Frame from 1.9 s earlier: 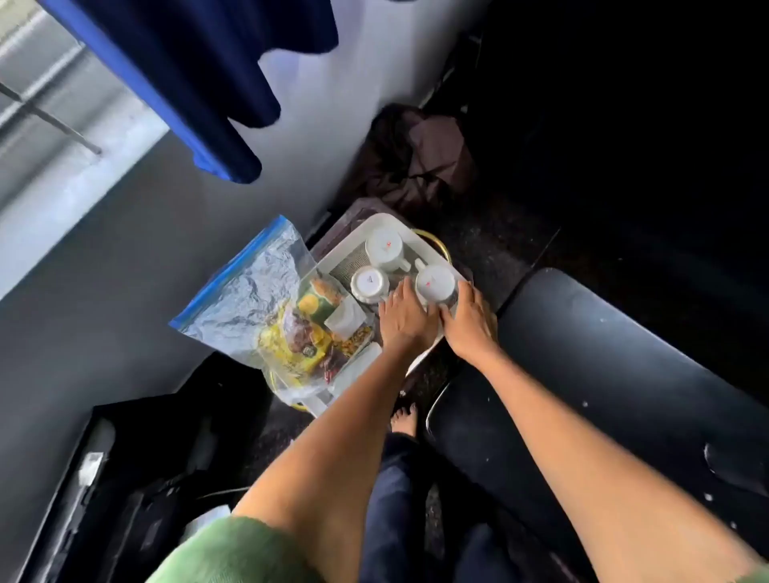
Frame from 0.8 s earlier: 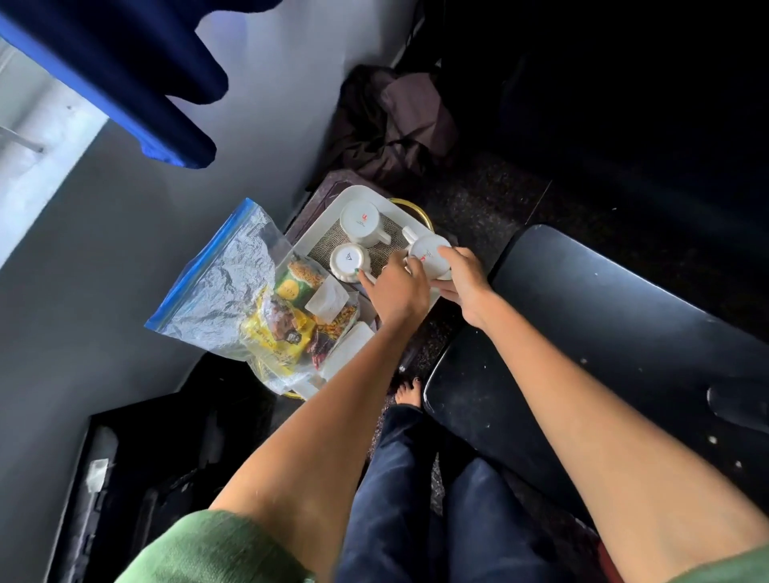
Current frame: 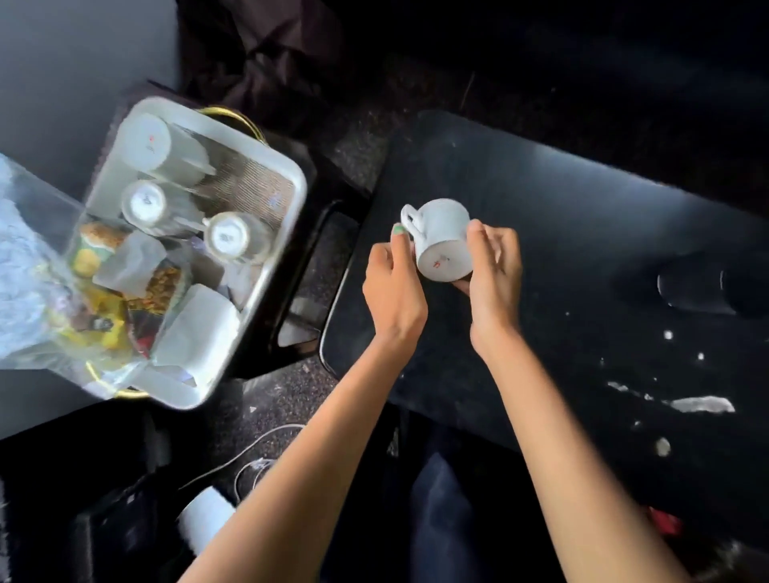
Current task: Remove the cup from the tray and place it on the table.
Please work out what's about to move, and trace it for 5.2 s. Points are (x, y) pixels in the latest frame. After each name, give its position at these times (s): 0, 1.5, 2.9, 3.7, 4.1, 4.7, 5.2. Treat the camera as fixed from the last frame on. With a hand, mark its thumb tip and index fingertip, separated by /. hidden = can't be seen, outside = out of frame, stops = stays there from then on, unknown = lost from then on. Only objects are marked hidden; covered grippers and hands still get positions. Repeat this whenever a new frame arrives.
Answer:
white mug: (441, 239) (502, 267) (510, 200) stops
white mug: (162, 149) (162, 149) (162, 149) (162, 149) (162, 149) (157, 141) (160, 122)
left hand: (395, 227)/(416, 249) (495, 295)/(475, 241) (499, 255)/(482, 193) (486, 245)/(460, 190) (340, 225)/(333, 192) (132, 152)/(99, 144) (119, 136)/(118, 129)
right hand: (472, 224)/(469, 234) (486, 286)/(525, 249) (508, 231)/(529, 171) (507, 227)/(548, 169) (380, 242)/(376, 211) (190, 163)/(200, 139) (172, 161)/(167, 139)

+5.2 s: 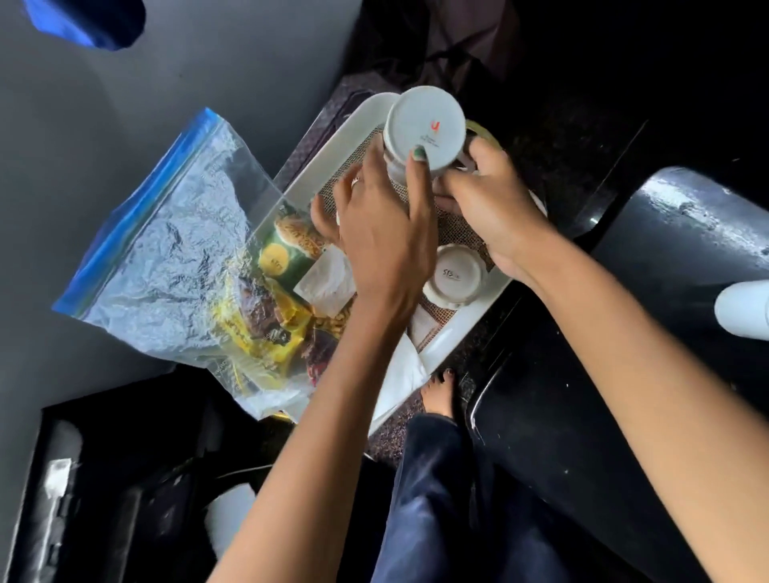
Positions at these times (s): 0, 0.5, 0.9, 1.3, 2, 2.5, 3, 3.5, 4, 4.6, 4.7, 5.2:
white mug: (424, 132) (660, 276) outside outside outside outside outside outside stops
left hand: (412, 145)/(386, 132) (685, 309)/(645, 264) outside outside outside outside outside outside outside (592, 336)/(595, 297) (530, 324)/(529, 285) (428, 289)/(417, 269)
right hand: (431, 180)/(424, 152) (717, 337)/(702, 264) outside outside outside outside outside outside outside (658, 350)/(660, 305) (596, 331)/(593, 285) (444, 293)/(463, 237)

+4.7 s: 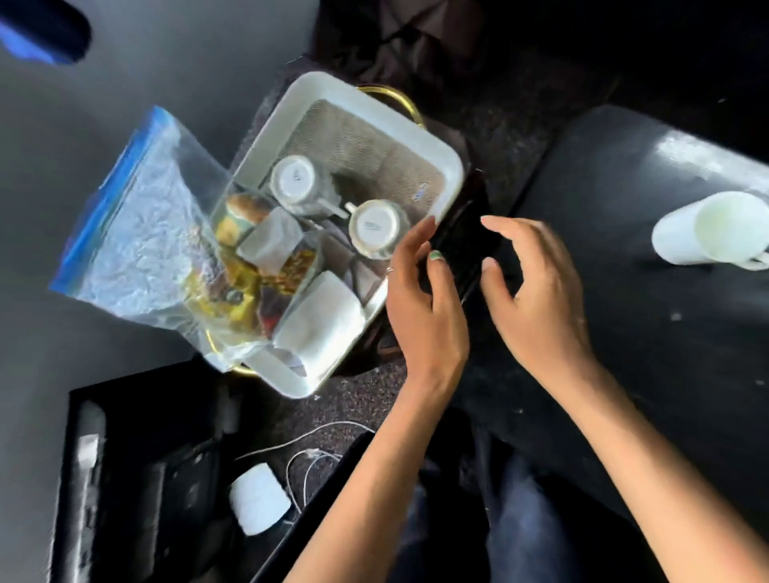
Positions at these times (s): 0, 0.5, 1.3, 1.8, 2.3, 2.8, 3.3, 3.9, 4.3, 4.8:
small patterned teacup: (379, 227) (375, 225) (478, 237) (615, 274) (671, 297) (678, 334) (664, 330) (652, 333) (640, 333) (640, 333)
left hand: (430, 257)/(430, 223) (355, 242)/(351, 227) (434, 245)/(440, 215) (603, 268)/(586, 268) (697, 319)/(629, 262) (682, 373)/(686, 302) (659, 356)/(686, 295) (644, 365)/(663, 290) (583, 330)/(601, 266) (359, 236)/(319, 199)
right hand: (491, 258)/(487, 216) (370, 244)/(388, 193) (487, 222)/(493, 213) (645, 282)/(633, 265) (724, 327)/(723, 286) (677, 375)/(732, 298) (657, 358)/(696, 300) (642, 367)/(688, 303) (625, 331)/(647, 277) (387, 222)/(382, 183)

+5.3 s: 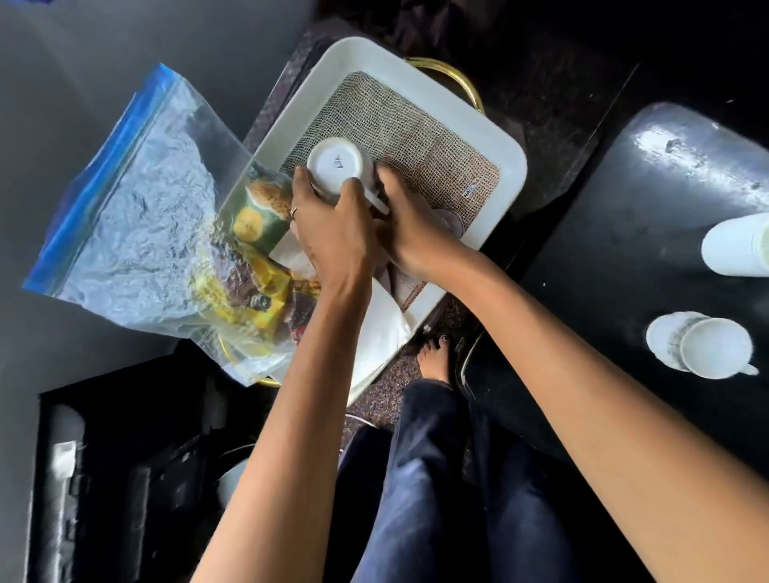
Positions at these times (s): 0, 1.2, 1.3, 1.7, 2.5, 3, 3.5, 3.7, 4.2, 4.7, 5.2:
white mug: (738, 245) (738, 245) (738, 245) (738, 245) (738, 245) (738, 245) (758, 232) (760, 228) (748, 227) stops
small patterned teacup: (340, 169) (764, 314) outside outside outside outside stops
left hand: (355, 180)/(331, 162) outside/(711, 309) outside/(722, 322) outside outside outside (765, 281)/outside (763, 282)/outside outside outside (748, 409)/outside
right hand: (367, 215)/(372, 165) outside outside outside outside outside outside outside outside outside outside

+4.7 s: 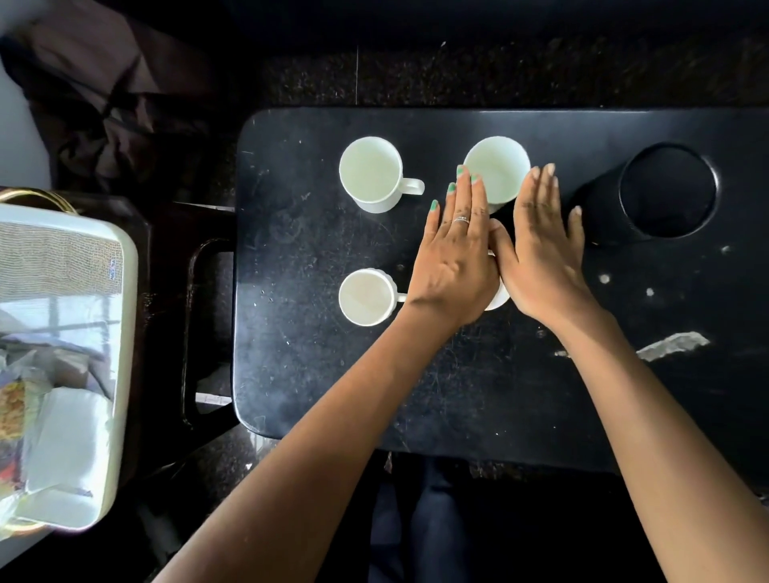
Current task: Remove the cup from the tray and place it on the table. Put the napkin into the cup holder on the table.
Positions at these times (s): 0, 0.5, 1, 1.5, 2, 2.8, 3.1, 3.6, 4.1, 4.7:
small patterned teacup: (368, 297) (371, 293) (376, 280) (380, 261) stops
small patterned teacup: (497, 288) (497, 288) (497, 288) (497, 288) (482, 278) (488, 260) stops
white paper napkin: (70, 438) (70, 438) (70, 438) (70, 438) (70, 438) (70, 438) (70, 438) (70, 438) (63, 436) (23, 417)
left hand: (480, 234)/(470, 173) (394, 339)/(358, 280) (376, 355)/(351, 302) (372, 341)/(350, 278) (445, 348)/(454, 283) (421, 351)/(425, 291) (268, 384)/(267, 321) (101, 447)/(71, 417) (83, 454)/(86, 428) (65, 453)/(63, 421)
right hand: (493, 220)/(537, 169) (419, 342)/(415, 292) (390, 358)/(391, 296) (394, 341)/(401, 275) (474, 367)/(500, 300) (441, 367)/(448, 304) (303, 383)/(287, 320) (96, 411)/(89, 377) (72, 399)/(72, 375) (46, 384)/(59, 376)

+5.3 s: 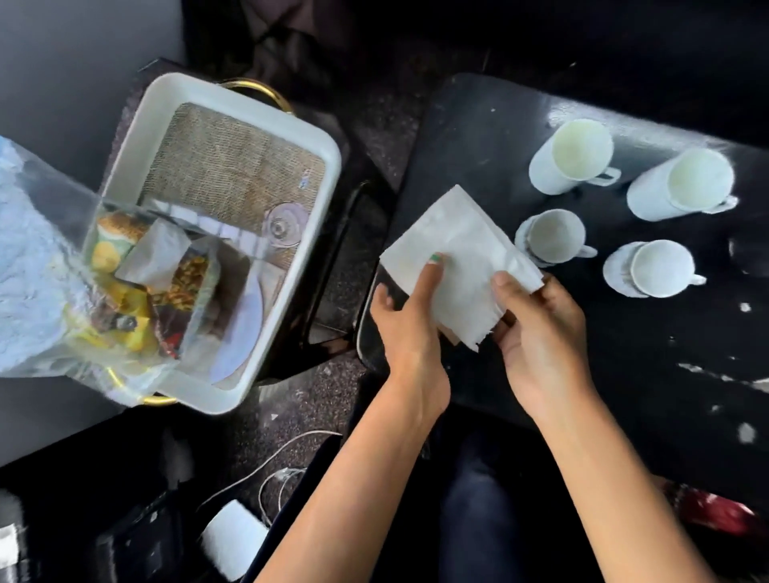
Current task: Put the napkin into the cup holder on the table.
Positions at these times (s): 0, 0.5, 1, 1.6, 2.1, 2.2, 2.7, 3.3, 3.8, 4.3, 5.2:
white paper napkin: (460, 264) (552, 300) (603, 318) (614, 321) (611, 321) (615, 322) (677, 300) (759, 296) outside outside outside
black mesh cup holder: (751, 252) (751, 252) (751, 252) (751, 252) (751, 252) (751, 252) (751, 252) (751, 252) (751, 252) (751, 252) outside
left hand: (447, 259)/(418, 268) (548, 291)/(554, 283) (602, 285)/(614, 286) (605, 291)/(629, 298) (587, 278)/(596, 273) (585, 271)/(598, 266) (627, 293)/(641, 302) (715, 268)/(709, 265) outside outside (741, 285)/(763, 219)
right hand: (495, 274)/(496, 260) (591, 310)/(619, 294) (626, 270)/(638, 257) (661, 265)/(683, 256) (640, 279)/(656, 263) (647, 279)/(662, 262) (690, 309)/(691, 296) outside outside outside outside

